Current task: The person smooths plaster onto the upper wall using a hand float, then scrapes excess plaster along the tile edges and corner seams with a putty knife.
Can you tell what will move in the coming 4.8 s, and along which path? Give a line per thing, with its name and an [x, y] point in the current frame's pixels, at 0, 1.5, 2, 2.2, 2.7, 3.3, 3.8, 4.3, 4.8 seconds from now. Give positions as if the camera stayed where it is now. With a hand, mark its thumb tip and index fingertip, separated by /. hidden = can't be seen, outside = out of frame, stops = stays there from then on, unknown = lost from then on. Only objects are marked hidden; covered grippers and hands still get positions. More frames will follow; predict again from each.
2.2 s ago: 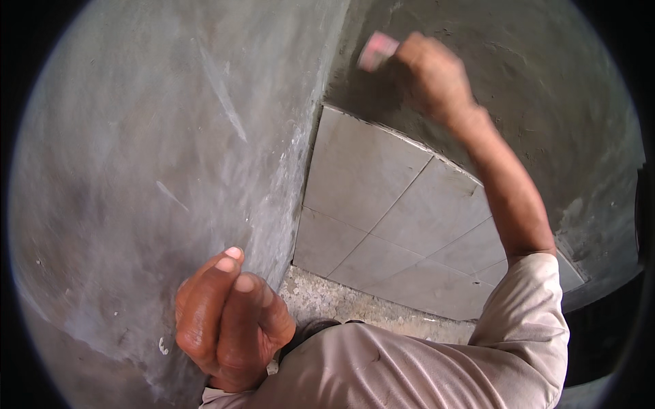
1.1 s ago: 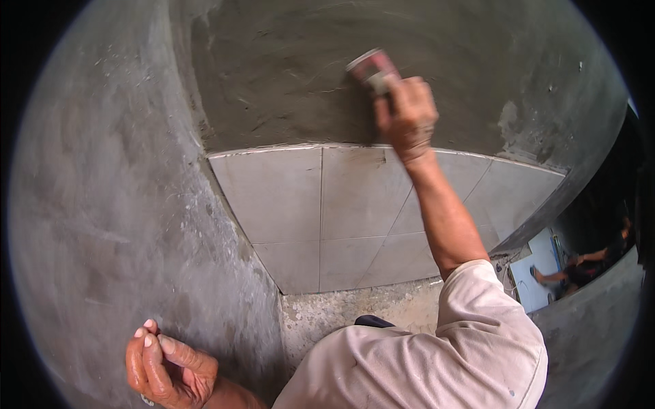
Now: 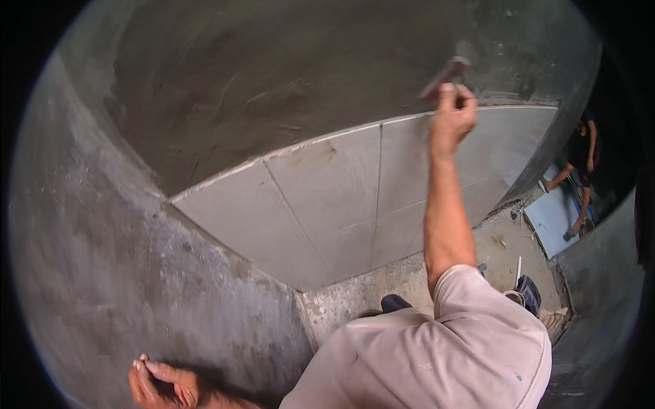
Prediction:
pink hand float: [446, 78] [210, 168] [211, 164] [246, 148] [382, 104] [335, 50] [450, 59] [427, 67] [268, 196]
left hand: [145, 365]/[135, 365] [146, 362]/[138, 364] [149, 359]/[140, 359] [146, 360]/[138, 360] [140, 367]/[135, 370] [139, 363]/[131, 367] [139, 354]/[132, 355] [138, 350]/[130, 350] [148, 355]/[141, 355]
right hand: [447, 85]/[451, 86] [231, 167]/[223, 166] [236, 159]/[225, 160] [274, 147]/[265, 147] [407, 109]/[395, 103] [358, 65]/[350, 51] [446, 67]/[457, 63] [419, 73]/[427, 71] [277, 200]/[269, 189]

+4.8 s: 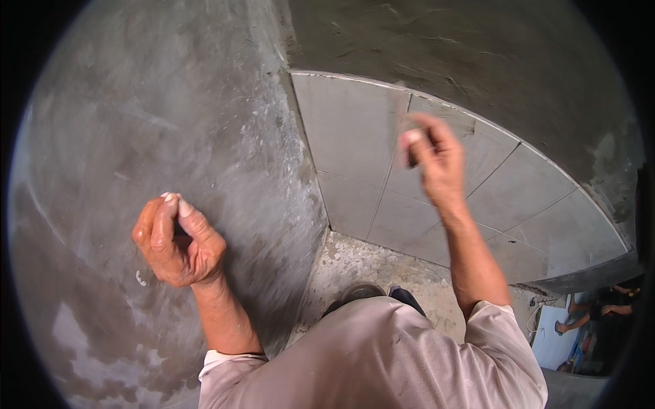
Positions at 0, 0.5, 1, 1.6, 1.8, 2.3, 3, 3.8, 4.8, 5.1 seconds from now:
pink hand float: [403, 125] [293, 103] [305, 87] [299, 52] [299, 57] [304, 78] [307, 107] [393, 216] [457, 255] [458, 259]
left hand: [176, 200]/[170, 195] [188, 196]/[182, 190] [194, 201]/[184, 197] [206, 197]/[189, 191] [205, 201]/[190, 194] [206, 201]/[190, 194] [196, 202]/[191, 197] [286, 158]/[285, 144] [303, 122]/[300, 115] [304, 117]/[299, 112]
right hand: [411, 134]/[407, 120] [301, 97]/[298, 86] [316, 89]/[309, 67] [322, 56]/[310, 51] [324, 62]/[312, 60] [327, 79]/[322, 75] [323, 120]/[321, 118] [405, 218]/[406, 208] [464, 256]/[466, 249] [465, 259]/[466, 253]

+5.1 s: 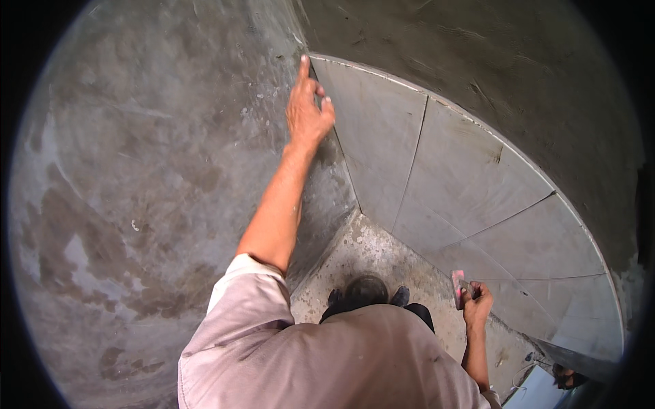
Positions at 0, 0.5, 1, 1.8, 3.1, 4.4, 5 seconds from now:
pink hand float: [460, 289] [457, 305] [454, 317] [360, 301] [367, 255] [463, 310] [451, 304]
left hand: [325, 102]/[319, 96] [335, 134]/[336, 129] [348, 170]/[349, 166] [329, 309]/[330, 305] [339, 248]/[341, 238] [342, 136]/[339, 110] [339, 133]/[336, 109]
right hand: [466, 292]/[470, 286] [462, 307]/[468, 302] [460, 321]/[465, 316] [370, 299]/[366, 300] [378, 256]/[381, 247] [469, 311]/[473, 309] [458, 304]/[463, 301]

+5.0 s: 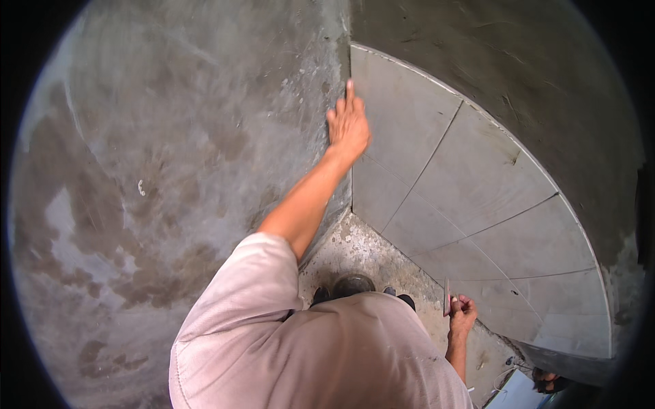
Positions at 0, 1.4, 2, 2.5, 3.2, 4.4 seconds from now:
pink hand float: [447, 298] [428, 240] [432, 247] [422, 256] [441, 270] [452, 267]
left hand: [355, 123]/[355, 100] [389, 217]/[399, 210] [396, 242]/[404, 221] [402, 249]/[411, 230] [356, 113]/[356, 95] [353, 119]/[356, 97]
right hand: [454, 298]/[458, 295] [432, 254]/[441, 246] [442, 260]/[441, 253] [434, 264]/[430, 258] [452, 275]/[449, 272] [462, 279]/[460, 274]

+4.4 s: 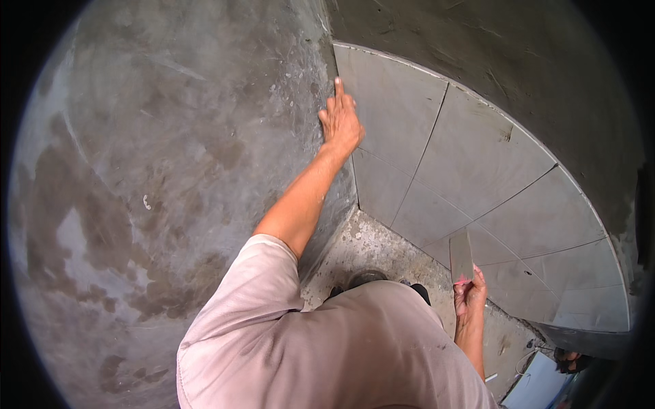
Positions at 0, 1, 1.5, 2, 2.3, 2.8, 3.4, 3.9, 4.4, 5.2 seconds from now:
pink hand float: [462, 256] [474, 280] [451, 263] [402, 293] [363, 319] [322, 337] [345, 349] [388, 366] [378, 379] [331, 395]
left hand: [347, 118]/[348, 97] [353, 167]/[352, 152] [329, 137]/[337, 114] [391, 312]/[392, 308] [365, 324]/[368, 317] [321, 344]/[321, 338] [343, 356]/[343, 347] [385, 368]/[387, 364] [379, 383]/[373, 375] [325, 399]/[335, 395]
right hand: [473, 266]/[470, 262] [486, 286]/[483, 282] [463, 264]/[460, 263] [415, 299]/[411, 297] [377, 323]/[372, 323] [414, 341]/[417, 343] [389, 392]/[408, 393] [409, 393]/[420, 395] [406, 398]/[417, 398] [352, 366]/[349, 364]

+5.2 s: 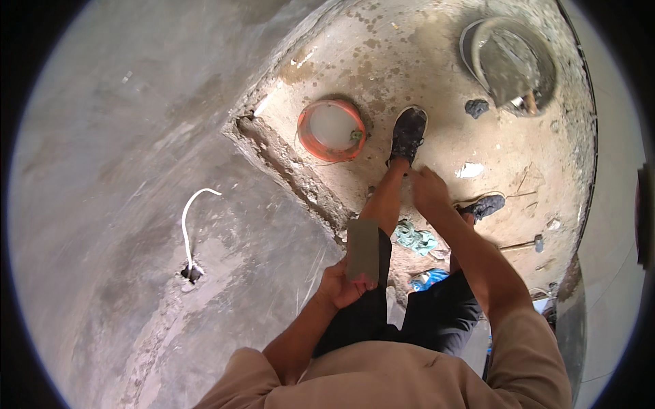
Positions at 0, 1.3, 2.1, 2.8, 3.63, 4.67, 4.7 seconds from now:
pink hand float: [362, 253] [382, 195] hidden hidden hidden hidden hidden
left hand: [347, 262]/[369, 252] [340, 238]/[375, 183] unknown

